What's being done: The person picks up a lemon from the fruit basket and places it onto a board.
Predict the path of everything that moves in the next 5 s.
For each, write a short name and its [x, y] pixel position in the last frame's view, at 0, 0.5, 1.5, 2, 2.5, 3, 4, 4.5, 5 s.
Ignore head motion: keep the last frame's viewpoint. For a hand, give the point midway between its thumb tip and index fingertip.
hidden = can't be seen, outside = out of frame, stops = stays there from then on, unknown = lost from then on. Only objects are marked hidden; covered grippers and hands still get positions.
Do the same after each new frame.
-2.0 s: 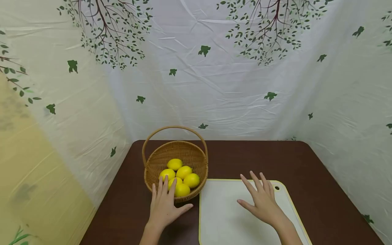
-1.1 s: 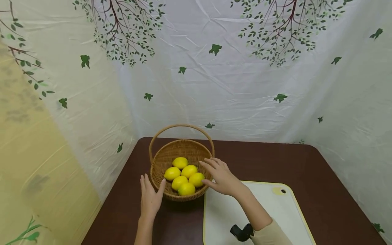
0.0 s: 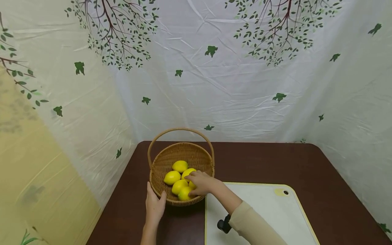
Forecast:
yellow lemon: [186, 194] [185, 193] [184, 196] [183, 196] [184, 195] [184, 194] [186, 187] [191, 184] [200, 181]
right hand: [193, 184] [191, 190] [191, 196] [190, 195] [190, 195] [191, 194] [190, 187] [195, 183] [204, 180]

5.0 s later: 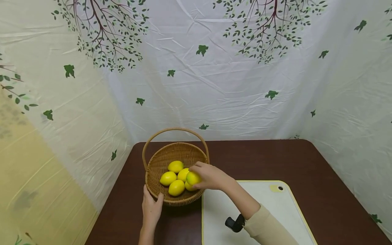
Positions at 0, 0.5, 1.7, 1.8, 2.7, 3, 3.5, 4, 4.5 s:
yellow lemon: [194, 178] [203, 176] [224, 179] [223, 180] [221, 184] [220, 186] stops
right hand: [198, 178] [206, 176] [227, 179] [227, 180] [224, 183] [223, 185] stops

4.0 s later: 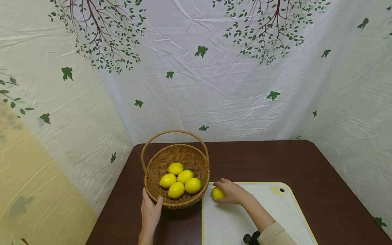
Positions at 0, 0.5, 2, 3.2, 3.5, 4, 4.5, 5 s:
right hand: [221, 192] [221, 191] [209, 171] [194, 179] [192, 182] [192, 187] [196, 185] [196, 184]

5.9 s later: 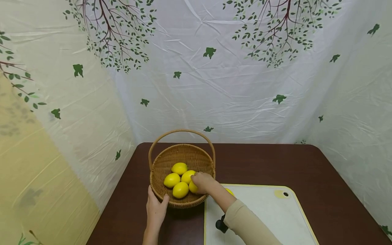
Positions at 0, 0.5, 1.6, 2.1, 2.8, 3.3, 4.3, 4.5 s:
yellow lemon: [194, 186] [193, 185] [191, 183] [191, 178] [200, 170] [205, 171] [235, 196] [240, 199]
right hand: [201, 185] [200, 183] [198, 182] [198, 177] [206, 170] [212, 169] [242, 194] [247, 198]

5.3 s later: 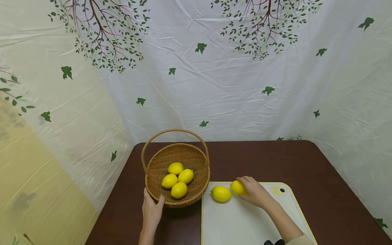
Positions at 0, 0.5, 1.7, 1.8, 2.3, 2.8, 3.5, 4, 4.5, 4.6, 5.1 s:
yellow lemon: [238, 187] [242, 188] [245, 170] [245, 170] [246, 171] [246, 174] stops
left hand: [161, 188] [163, 187] [171, 176] [171, 176] [171, 178] stops
right hand: [243, 185] [246, 186] [245, 169] [245, 170] [246, 171] [245, 172] [235, 165] [223, 161] [211, 162] [209, 164] [198, 171]

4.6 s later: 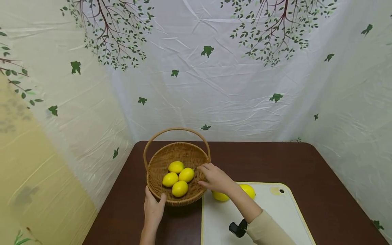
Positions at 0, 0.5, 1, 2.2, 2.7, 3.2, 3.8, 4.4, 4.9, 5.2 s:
right hand: [205, 175] [193, 181] [186, 185] [188, 192] [187, 194] [187, 194] [187, 192] [187, 190] [188, 187] [189, 186]

